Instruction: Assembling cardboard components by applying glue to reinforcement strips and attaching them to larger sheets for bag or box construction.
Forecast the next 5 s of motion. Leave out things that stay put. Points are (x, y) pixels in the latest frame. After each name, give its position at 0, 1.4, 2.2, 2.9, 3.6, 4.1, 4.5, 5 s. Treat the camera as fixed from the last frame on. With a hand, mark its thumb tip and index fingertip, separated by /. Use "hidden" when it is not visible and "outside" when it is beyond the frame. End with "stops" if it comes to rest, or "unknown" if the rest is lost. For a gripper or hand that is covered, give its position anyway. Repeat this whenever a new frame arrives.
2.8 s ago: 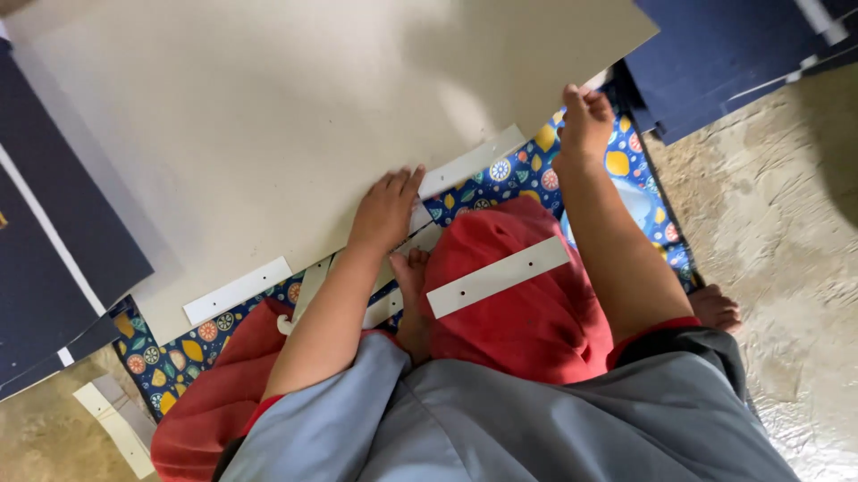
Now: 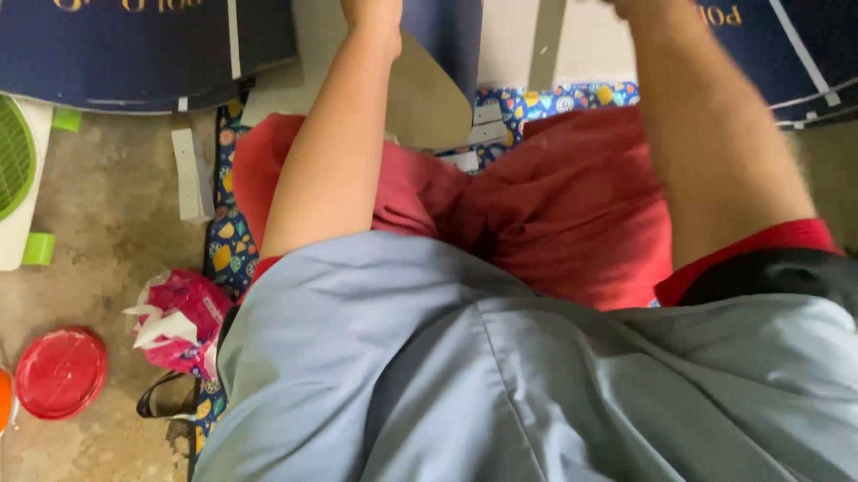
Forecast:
navy POLO paper bag sheet: (422, 60) (472, 30) (493, 64) (444, 82) (462, 113) (458, 114) (474, 118) (425, 95)
left hand: outside (463, 55)/outside (484, 3)/outside (375, 51)/(359, 8) (410, 89)/(401, 80) (406, 82)/(397, 84) (453, 98)/(450, 91) (304, 64)/(313, 68)

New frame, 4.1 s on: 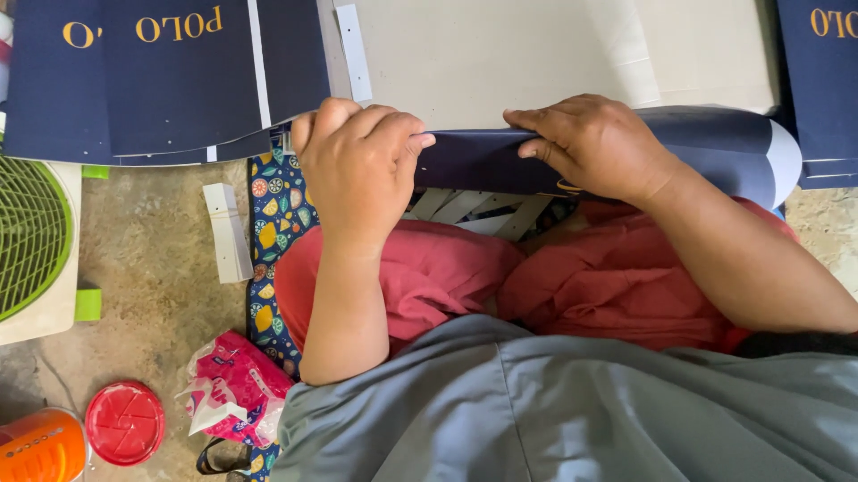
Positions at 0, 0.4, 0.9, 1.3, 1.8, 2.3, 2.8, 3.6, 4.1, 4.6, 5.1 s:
navy POLO paper bag sheet: (489, 154) (508, 154) (449, 127) (431, 111) (451, 117) (481, 141) (506, 99) (498, 91) (578, 108) (490, 48) (457, 10)
left hand: (428, 127)/(418, 132) (484, 136)/(481, 127) (303, 103)/(315, 106) (341, 104)/(328, 81) (389, 103)/(388, 109) (453, 138)/(459, 140) (398, 121)/(395, 120) (328, 102)/(358, 113) (398, 108)/(381, 83) (403, 109)/(380, 71) (469, 139)/(438, 100)
right hand: (524, 151)/(513, 115) (522, 152)/(508, 133) (541, 118)/(536, 96) (551, 79)/(557, 74) (605, 36)/(626, 35) (500, 119)/(523, 79) (609, 43)/(611, 43) (688, 30)/(700, 24) outside (621, 28)/outside (497, 97)/(509, 87)

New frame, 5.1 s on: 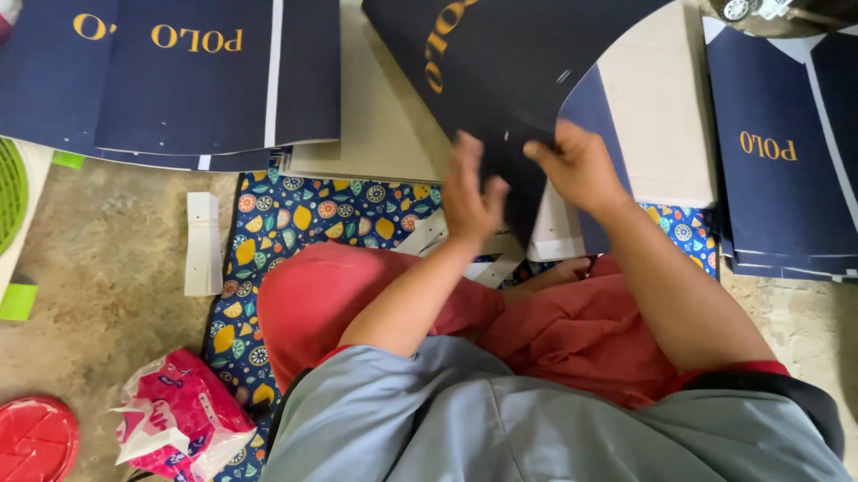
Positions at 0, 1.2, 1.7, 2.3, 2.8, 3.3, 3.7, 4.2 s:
navy POLO paper bag sheet: (509, 74) (569, 146) (552, 153) (550, 187) (533, 177) (525, 175) (524, 174) (512, 179)
left hand: (498, 182)/(476, 144) (391, 126)/(376, 123) (371, 119)/(347, 105) (569, 238)/(602, 195) (552, 209)/(568, 166) (547, 206)/(566, 172) (544, 206)/(572, 178) (552, 207)/(574, 182)
right hand: (530, 152)/(542, 145) (740, 179)/(741, 160) (753, 171)/(774, 145) (716, 174)/(719, 158) (688, 202)/(704, 161) (669, 216)/(678, 179) (671, 198)/(677, 186) (651, 197)/(651, 185)

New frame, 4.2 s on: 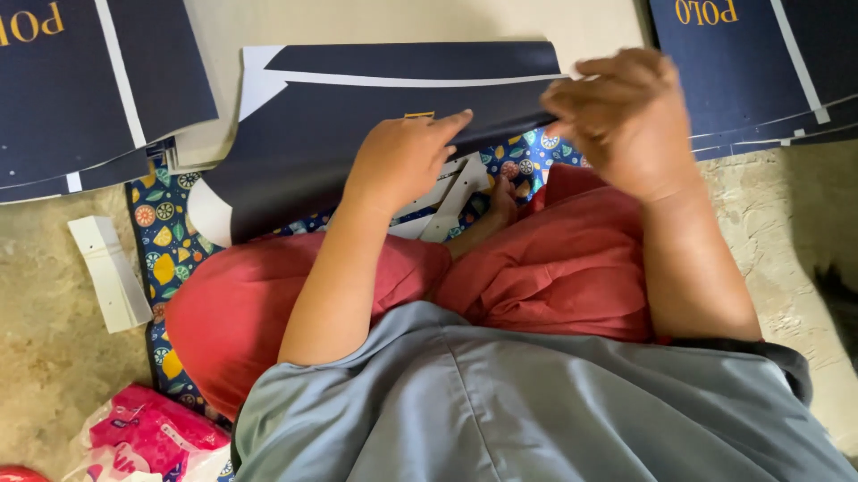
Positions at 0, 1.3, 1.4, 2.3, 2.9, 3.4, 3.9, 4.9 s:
navy POLO paper bag sheet: (389, 120) (430, 112) (425, 111) (453, 113) (456, 96) (460, 73) (410, 50) (416, 81)
left hand: (445, 146)/(464, 110) (451, 119)/(429, 119) (453, 120)/(438, 117) (384, 114)/(373, 107) (421, 100)/(416, 91) (380, 83)/(385, 76) (380, 113)/(391, 87) (396, 125)/(390, 99)
right hand: (551, 117)/(549, 103) (476, 112)/(484, 101) (473, 114)/(479, 105) (522, 89)/(521, 98) (494, 97)/(498, 95) (533, 36)/(524, 35) (479, 97)/(453, 80) (438, 137)/(440, 100)

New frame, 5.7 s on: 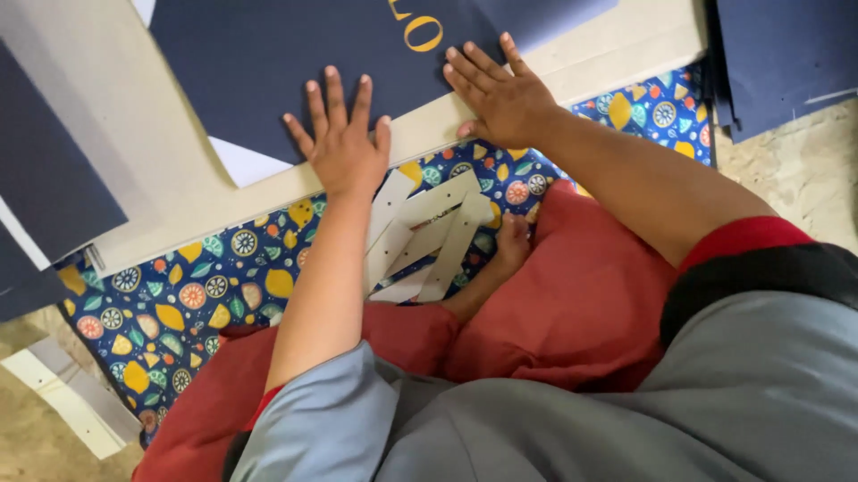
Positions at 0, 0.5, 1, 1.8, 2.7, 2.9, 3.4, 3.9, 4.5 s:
navy POLO paper bag sheet: (369, 54) (360, 45) (355, 19) (389, 26) (359, 27) (358, 35) (359, 37) (393, 39) (400, 35)
left hand: (385, 119)/(364, 80) (397, 121)/(369, 80) (383, 109)/(362, 94) (408, 114)/(374, 95) (396, 109)/(358, 78) (397, 110)/(358, 78) (390, 105)/(349, 61) (307, 136)/(269, 102) (198, 200)/(147, 194)
right hand: (457, 132)/(450, 69) (502, 88)/(495, 36) (616, 41)/(618, 37) (621, 72)/(600, 52) (552, 78)/(563, 21) (608, 44)/(631, 5) (455, 128)/(457, 50) (462, 124)/(458, 48) (469, 140)/(470, 59)

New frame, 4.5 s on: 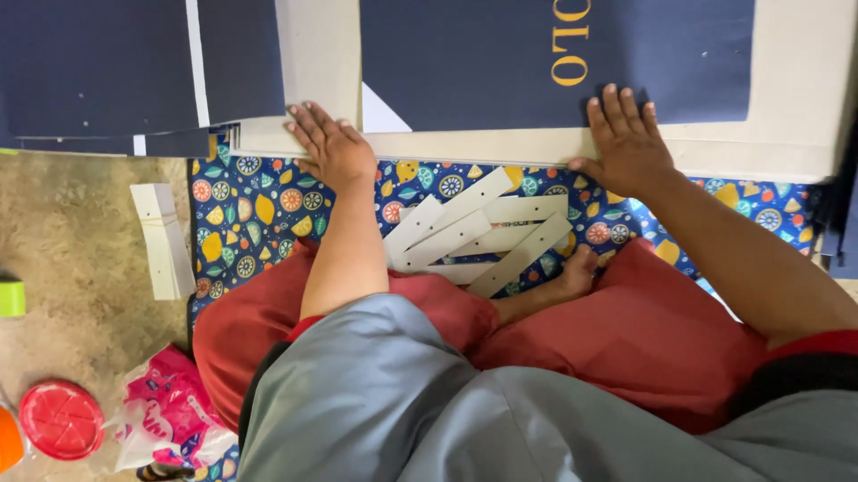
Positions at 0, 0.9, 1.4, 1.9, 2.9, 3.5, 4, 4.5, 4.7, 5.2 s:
navy POLO paper bag sheet: (550, 60) outside (163, 103) (129, 89) (107, 69) (136, 61) (115, 91) stops
left hand: (340, 123)/(307, 104) (428, 183)/(337, 125) (199, 141)/(221, 136) (142, 155)/(163, 147) (264, 156)/(225, 100) (283, 158)/(236, 131) (290, 149)/(244, 118) (302, 126)/(273, 90) (447, 133)/(421, 116) (441, 195)/(438, 181)
right hand: (571, 159)/(594, 99) outside (125, 117)/(166, 33) (432, 189)/(441, 163) (257, 17)/(297, 3) (216, 35)/(247, 8) (249, 106)/(248, 71) (526, 180)/(522, 138) (542, 244)/(538, 210) (563, 227)/(556, 176)

